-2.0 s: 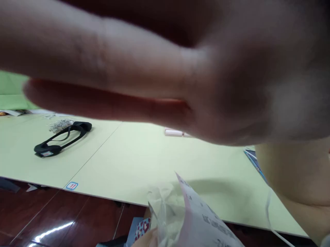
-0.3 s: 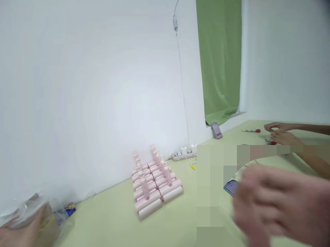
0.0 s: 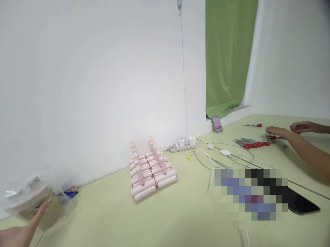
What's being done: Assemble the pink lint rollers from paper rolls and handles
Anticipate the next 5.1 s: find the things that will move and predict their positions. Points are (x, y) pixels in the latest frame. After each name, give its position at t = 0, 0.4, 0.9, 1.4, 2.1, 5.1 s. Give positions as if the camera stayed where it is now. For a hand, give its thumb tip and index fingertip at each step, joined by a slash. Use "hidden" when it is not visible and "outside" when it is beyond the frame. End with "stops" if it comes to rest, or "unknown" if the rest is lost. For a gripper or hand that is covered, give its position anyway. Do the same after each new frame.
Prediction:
pink lint roller frame: (143, 189) (143, 187) (153, 221) (173, 227) outside (179, 240)
translucent roller cover: hidden hidden (160, 240) outside (144, 221) (144, 221)
white paper roll: (145, 194) (144, 192) (154, 230) (173, 238) outside (166, 234)
clear tube handle: (141, 176) (139, 174) (151, 195) (181, 210) hidden outside
pink cap with hanging loop: hidden hidden (152, 179) (191, 195) hidden outside

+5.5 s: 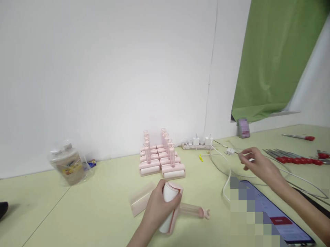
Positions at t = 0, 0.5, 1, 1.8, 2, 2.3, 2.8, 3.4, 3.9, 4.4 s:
pink lint roller frame: (176, 209) (183, 212) (187, 218) (190, 225) (192, 223) (198, 208) stops
white paper roll: (168, 206) (173, 211) (178, 215) (178, 224) (179, 222) (184, 208) (161, 203) (139, 204) (138, 206) (133, 189)
slim metal pry tool: (244, 157) (210, 203) (212, 206) (217, 230) (214, 229) (210, 219) (207, 199) (172, 190) (172, 190) (174, 176)
clear tube handle: (190, 210) (196, 209) (199, 216) hidden hidden hidden hidden (222, 216) stops
pink cap with hanging loop: (205, 213) hidden hidden hidden hidden (236, 215) (247, 226) stops
left hand: (179, 192)/(174, 190) (182, 191)/(178, 192) (187, 195)/(183, 195) (188, 204)/(186, 203) (189, 201)/(186, 201) (189, 188)/(183, 187) (168, 181)/(163, 180) (141, 179)/(144, 183) (141, 181)/(144, 184) (145, 183)/(136, 187)
right hand: (236, 156)/(240, 158) (206, 203)/(205, 206) (208, 209)/(204, 207) (205, 219)/(198, 224) (201, 216)/(195, 221) (202, 208)/(196, 210) (196, 193)/(189, 193) (161, 187)/(157, 191) (162, 188)/(157, 191) (162, 173)/(163, 176)

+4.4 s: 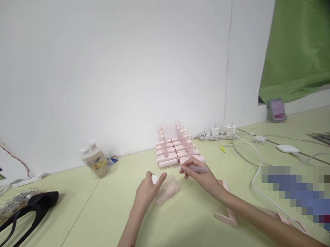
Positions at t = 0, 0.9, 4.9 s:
white paper roll: (154, 182) (160, 166) (136, 180)
slim metal pry tool: (195, 169) (172, 179) hidden
left hand: (165, 176)/(157, 180) (164, 157)/(152, 154) unknown
right hand: (181, 166)/(183, 168) (161, 183)/(161, 184) unknown

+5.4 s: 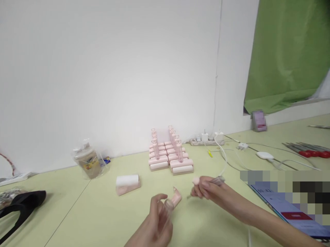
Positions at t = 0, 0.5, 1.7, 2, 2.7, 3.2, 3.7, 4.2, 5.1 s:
pink lint roller frame: (174, 200) (177, 204) (213, 187) (232, 179) (225, 176) stops
pink lint roller frame: (181, 165) (181, 165) (181, 165) (181, 165) (179, 193) (177, 186) (185, 235) (185, 243) (194, 223)
translucent roller cover: hidden hidden hidden hidden (178, 201) (170, 197) (172, 194) stops
white paper roll: (182, 169) (182, 169) (182, 169) (182, 169) (179, 197) (174, 179) (176, 233) (178, 238) (171, 220)
slim metal pry tool: (209, 185) (201, 184) (220, 169) (227, 165) (191, 187) (214, 184) (234, 208) (213, 242) (219, 222)
clear tube handle: (165, 213) (172, 199) hidden hidden hidden hidden hidden hidden hidden
clear tube handle: (179, 153) (179, 153) (179, 153) (179, 153) (181, 180) (207, 178) hidden hidden hidden
pink cap with hanging loop: (196, 181) (206, 199) hidden hidden (236, 172) stops
pink cap with hanging loop: hidden hidden hidden hidden (179, 168) (236, 175) hidden hidden hidden
left hand: (171, 221)/(166, 204) (174, 212)/(173, 198) (213, 176)/(208, 169) (226, 170)/(219, 166) (182, 198)/(168, 180) (165, 188)/(152, 171) (186, 232)/(183, 223) (191, 232)/(188, 224) (180, 201)/(175, 199)
right hand: (201, 182)/(209, 200) (196, 185)/(195, 193) (220, 170)/(223, 170) (223, 164)/(226, 162) (187, 202)/(183, 183) (196, 185)/(191, 177) (214, 208)/(203, 196) (197, 234)/(195, 244) (197, 208)/(203, 221)

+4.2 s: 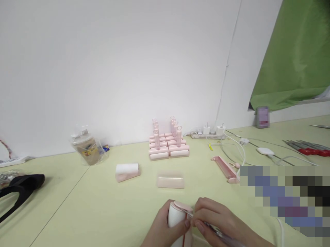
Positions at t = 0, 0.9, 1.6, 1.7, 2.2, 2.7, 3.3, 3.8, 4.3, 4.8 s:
pink lint roller frame: (188, 230) (200, 212) stops
translucent roller cover: (171, 180) (171, 180) (171, 180) (171, 180) (171, 180) (171, 180) (171, 180) (171, 180) (171, 180) (180, 187)
white paper roll: (176, 224) (170, 207) (162, 189) (159, 192) (156, 175) (157, 163) (164, 149) (152, 146) (175, 176) (173, 178)
slim metal pry tool: (214, 230) (221, 212) (198, 180) (197, 165) (175, 161) (175, 161) (175, 161) (177, 160) (213, 175) (214, 190)
round pink roller end plug: hidden hidden (170, 167) (173, 160) (176, 165) (170, 183) (170, 183) (170, 183) hidden hidden
left hand: (191, 219)/(186, 212) (181, 190)/(175, 188) (174, 181)/(169, 179) (174, 181)/(168, 180) (162, 178)/(159, 173) (165, 165)/(161, 161) (173, 146)/(166, 143) (160, 142)/(149, 136) (181, 183)/(180, 168) (178, 185)/(176, 166)
right hand: (198, 221)/(195, 230) (199, 197)/(204, 210) (185, 174)/(186, 183) (183, 159)/(187, 165) (172, 162)/(175, 162) unknown

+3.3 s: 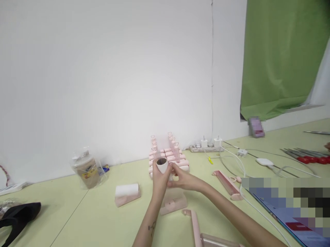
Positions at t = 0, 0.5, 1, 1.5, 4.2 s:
translucent roller cover: (173, 204) (173, 204) (173, 204) (177, 208) (125, 213)
white paper roll: (162, 167) (150, 165) (176, 196) (173, 198) (123, 206)
slim metal pry tool: (174, 178) (176, 178) (211, 192) (215, 209) hidden
clear tube handle: (219, 242) (219, 242) (219, 242) (219, 242) outside
pink cap with hanging loop: outside outside outside outside (212, 239)
left hand: (170, 163)/(164, 160) (157, 160)/(147, 155) (183, 203)/(181, 186) (180, 205)/(177, 184) (208, 236)/outside
right hand: (168, 184)/(165, 167) (170, 168)/(169, 172) (202, 183)/(199, 189) (205, 204)/(202, 211) unknown

